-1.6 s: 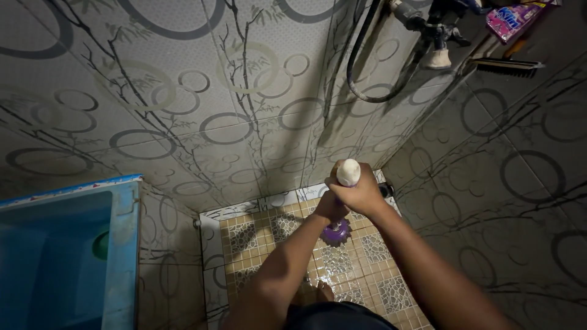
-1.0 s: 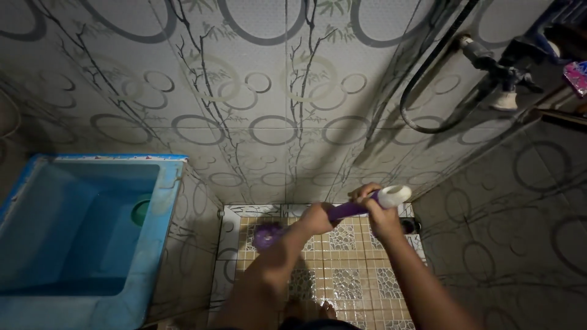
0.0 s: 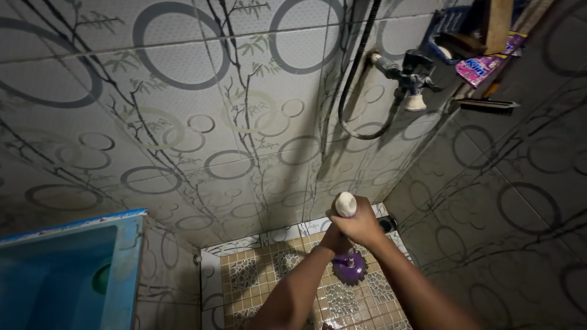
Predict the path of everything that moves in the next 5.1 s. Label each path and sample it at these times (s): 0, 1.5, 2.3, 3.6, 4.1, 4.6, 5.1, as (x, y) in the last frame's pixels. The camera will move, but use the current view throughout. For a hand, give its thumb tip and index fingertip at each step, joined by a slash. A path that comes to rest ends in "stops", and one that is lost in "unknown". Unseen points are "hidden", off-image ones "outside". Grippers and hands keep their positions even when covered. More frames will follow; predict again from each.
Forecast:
purple and white mop: (347, 225) (317, 223) (273, 240) (288, 233) (281, 236) (341, 215) (334, 219)
left hand: (360, 234)/(361, 220) (331, 223)/(331, 214) (278, 247)/(272, 244) (299, 239)/(295, 235) (287, 242)/(281, 238) (353, 214)/(351, 208) (345, 223)/(339, 221)
right hand: (330, 216)/(335, 212) (299, 209)/(304, 205) (290, 228)/(290, 227) (294, 213)/(295, 211) (293, 218)/(294, 217) (326, 201)/(331, 199) (329, 203)/(334, 200)

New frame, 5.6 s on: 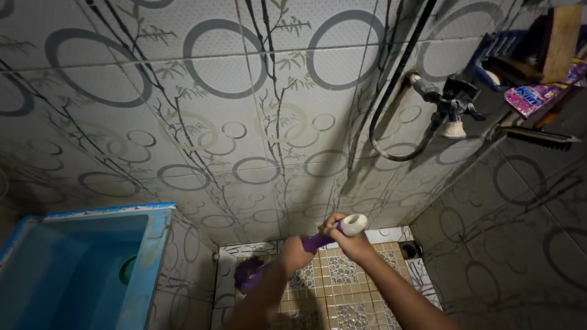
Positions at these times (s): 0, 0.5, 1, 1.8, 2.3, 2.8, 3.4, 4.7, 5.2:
purple and white mop: (310, 244) (366, 234) (361, 231) (313, 240) (353, 243) (327, 237) (298, 233) (291, 237) (286, 231)
left hand: (315, 252)/(312, 245) (376, 241)/(370, 236) (376, 241)/(368, 232) (317, 244)/(313, 237) (364, 243)/(366, 234) (334, 245)/(330, 239) (304, 239)/(301, 232) (301, 239)/(301, 234) (292, 238)/(288, 228)
right hand: (328, 231)/(329, 230) (366, 212)/(369, 213) (358, 212)/(363, 213) (330, 226)/(331, 227) (339, 224)/(347, 223) (331, 221)/(336, 221) (309, 223)/(312, 223) (302, 227)/(304, 225) (294, 222)/(296, 221)

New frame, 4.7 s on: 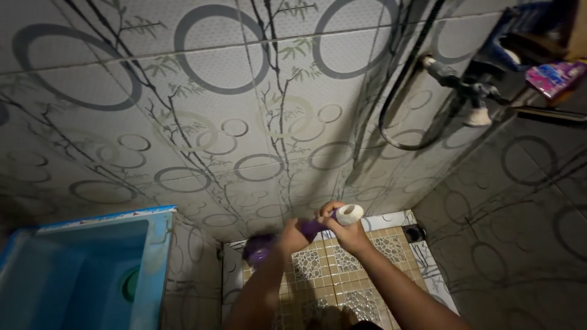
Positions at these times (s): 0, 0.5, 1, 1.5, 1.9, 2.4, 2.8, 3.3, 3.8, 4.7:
purple and white mop: (306, 230) (300, 224) (297, 217) (310, 216) (349, 202) (339, 206) (311, 215) (315, 223) (349, 214) (260, 243)
left hand: (314, 232)/(314, 227) (304, 231)/(299, 221) (300, 225)/(294, 218) (316, 221)/(312, 217) (362, 204)/(360, 200) (347, 212)/(343, 212) (316, 222)/(315, 221) (320, 228)/(317, 223) (364, 218)/(363, 214) (267, 249)/(263, 244)
right hand: (321, 220)/(323, 219) (311, 215)/(313, 214) (313, 209)/(312, 207) (330, 209)/(329, 207) (353, 188)/(355, 187) (344, 197)/(345, 192) (326, 208)/(327, 205) (331, 215)/(332, 213) (350, 206)/(352, 204) (272, 244)/(271, 239)

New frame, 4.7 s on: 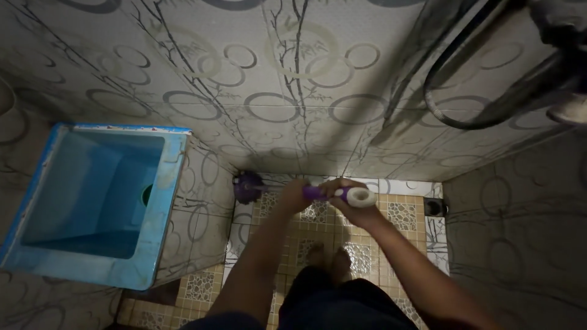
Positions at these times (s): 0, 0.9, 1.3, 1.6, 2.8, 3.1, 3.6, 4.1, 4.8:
purple and white mop: (311, 192) (386, 190) (371, 179) (397, 184) (396, 175) (397, 182) (477, 173) (451, 175) (445, 173)
left hand: (313, 198)/(309, 191) (395, 201)/(390, 196) (369, 184)/(363, 184) (392, 186)/(385, 185) (387, 179)/(383, 178) (388, 185)/(384, 180) (476, 181)/(471, 177) (444, 183)/(437, 182) (437, 176)/(431, 174)
right hand: (330, 202)/(330, 196) (390, 189)/(393, 185) (394, 179)/(396, 173) (429, 186)/(432, 182) (429, 175)/(432, 172) (440, 185)/(442, 180) (517, 162)/(518, 160) (482, 168)/(492, 163) (488, 165)/(488, 163)

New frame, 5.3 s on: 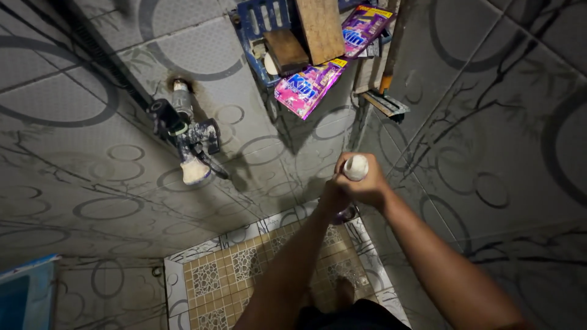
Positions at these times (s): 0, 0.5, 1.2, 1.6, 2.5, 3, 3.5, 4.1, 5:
purple and white mop: (349, 188) (337, 195) (313, 231) (346, 231) (255, 281) (296, 266) (317, 267) (268, 284) (309, 300)
left hand: (355, 186)/(355, 180) (348, 196)/(341, 199) (319, 234)/(313, 230) (359, 231)/(355, 230) (266, 275)/(263, 277) (307, 261)/(304, 258) (338, 262)/(333, 260) (280, 280)/(277, 284) (327, 306)/(326, 269)
right hand: (338, 179)/(339, 176) (349, 185)/(349, 181) (329, 223)/(328, 222) (339, 214)/(343, 215) (267, 277)/(270, 274) (312, 259)/(311, 258) (316, 266)/(317, 264) (277, 285)/(280, 283) (298, 282)/(303, 284)

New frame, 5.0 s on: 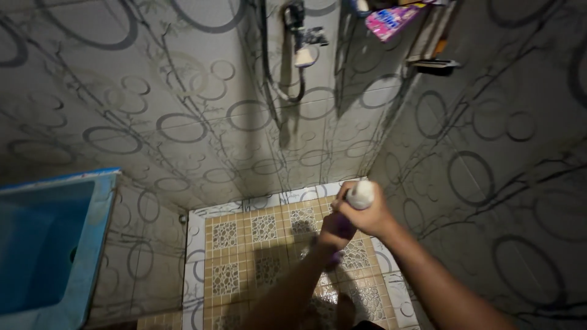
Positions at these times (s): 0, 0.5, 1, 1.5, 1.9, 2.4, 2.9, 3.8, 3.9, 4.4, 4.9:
purple and white mop: (344, 225) (331, 228) (280, 243) (342, 224) (370, 223) (343, 221) (274, 245) (363, 244) (364, 245) (312, 259) (326, 262)
left hand: (358, 234)/(355, 207) (347, 231)/(344, 223) (286, 241)/(281, 245) (354, 227)/(347, 221) (383, 223)/(383, 207) (356, 227)/(351, 222) (281, 244)/(277, 246) (372, 238)/(373, 228) (372, 242)/(371, 229) (316, 264)/(312, 260) (331, 267)/(329, 258)
right hand: (338, 204)/(342, 206) (322, 211)/(328, 210) (300, 239)/(300, 236) (358, 205)/(358, 204) (354, 207)/(362, 205) (350, 203)/(354, 203) (290, 239)/(290, 239) (355, 233)/(358, 227) (357, 237)/(359, 233) (335, 249)/(335, 248) (352, 257)/(352, 256)

